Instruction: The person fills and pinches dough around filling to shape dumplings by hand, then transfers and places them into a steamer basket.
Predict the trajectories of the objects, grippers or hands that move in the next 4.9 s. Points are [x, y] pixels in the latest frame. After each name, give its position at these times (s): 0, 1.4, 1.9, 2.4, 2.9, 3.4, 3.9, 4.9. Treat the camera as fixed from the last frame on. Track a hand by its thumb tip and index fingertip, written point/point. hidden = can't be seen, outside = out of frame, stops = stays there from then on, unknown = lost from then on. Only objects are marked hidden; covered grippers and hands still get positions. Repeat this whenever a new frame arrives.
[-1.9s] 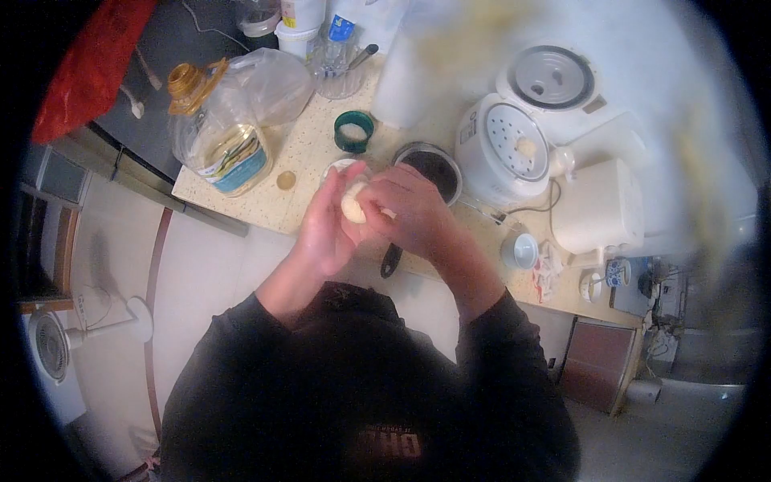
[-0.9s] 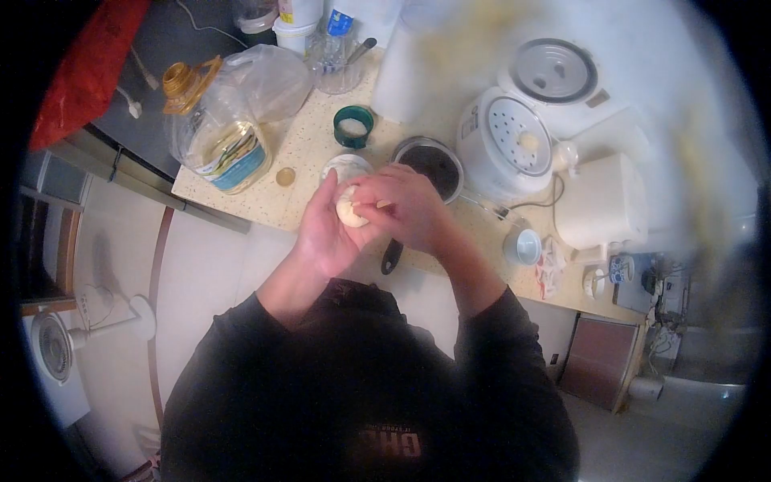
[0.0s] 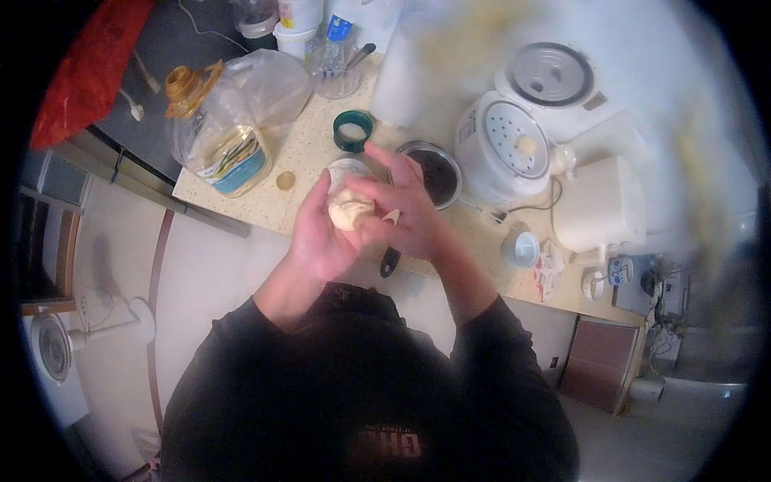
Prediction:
filled dumpling: [349, 211] [381, 210] [471, 195] [511, 125] [517, 128] [517, 128] hidden hidden
left hand: [323, 172]/[373, 174] [358, 173]/[406, 176] [424, 178]/[453, 188] [358, 224]/[385, 228] [368, 223]/[394, 229] [420, 269]/[432, 281] [435, 467]/[431, 472] outside
right hand: [371, 215]/[354, 186] [396, 229]/[406, 156] [475, 209]/[472, 180] [508, 130]/[512, 118] [541, 127]/[544, 120] [525, 356]/[527, 351] outside outside

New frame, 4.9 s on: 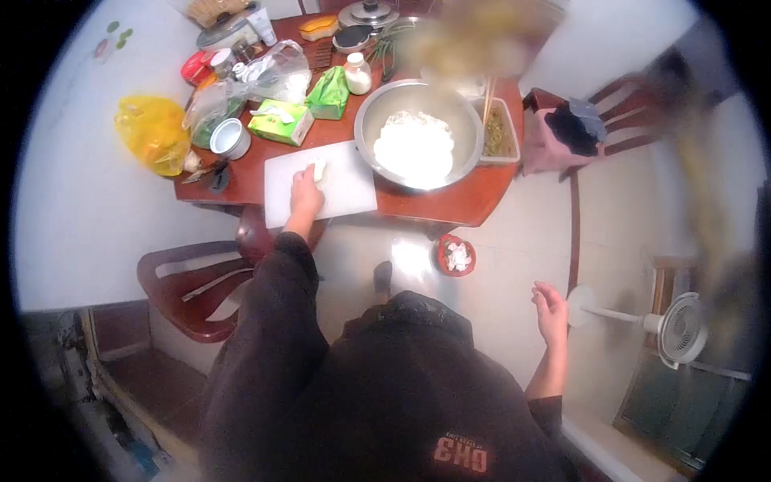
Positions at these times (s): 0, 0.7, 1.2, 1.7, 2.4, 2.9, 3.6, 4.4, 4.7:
dough piece for wrapper: [319, 170] [299, 155] [398, 112] [482, 129] [513, 156] [488, 149] [473, 128] hidden hidden
small dough lump: hidden hidden hidden hidden hidden hidden [354, 141] [314, 172] [314, 172]
left hand: [318, 191]/[313, 168] [297, 150]/[301, 147] [388, 101]/[405, 96] [465, 129]/[472, 121] [500, 158]/[494, 144] [474, 155]/[472, 146] [349, 139]/[350, 138] [418, 93]/[453, 94] [431, 92]/[466, 91]
right hand: [537, 294]/[536, 283] [496, 220]/[495, 209] [423, 110]/[411, 82] [491, 139]/[484, 111] [521, 165]/[509, 144] [488, 158]/[480, 144] [469, 139]/[463, 135] [447, 131]/[432, 104] [449, 114]/[443, 79]

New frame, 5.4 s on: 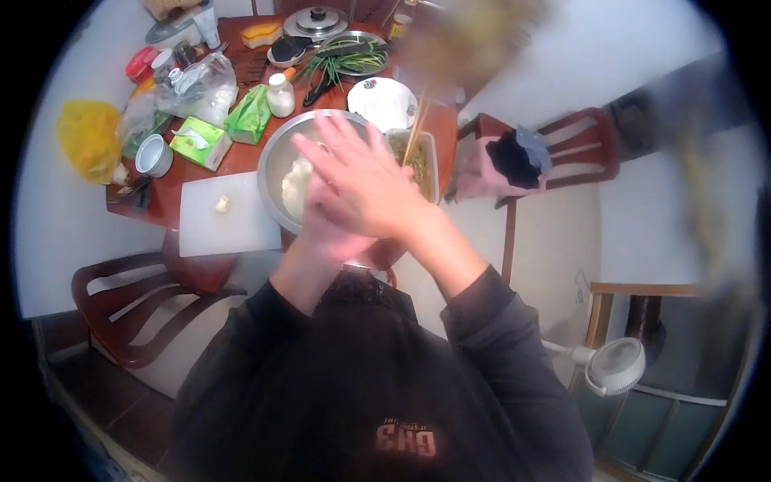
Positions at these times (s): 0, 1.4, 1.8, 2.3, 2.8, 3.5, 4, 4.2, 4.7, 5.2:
dough piece for wrapper: hidden [441, 204] [546, 251] [564, 243] [541, 163] [482, 118] [489, 128] [489, 152] [491, 193] [483, 224]
right hand: [316, 215]/[301, 148] [451, 208]/[449, 197] [557, 253]/[556, 242] [574, 246]/[572, 238] [555, 165]/[548, 158] [483, 109]/[476, 106] [489, 116]/[478, 120] [489, 141]/[480, 144] [492, 186]/[482, 188] [477, 217]/[468, 220]

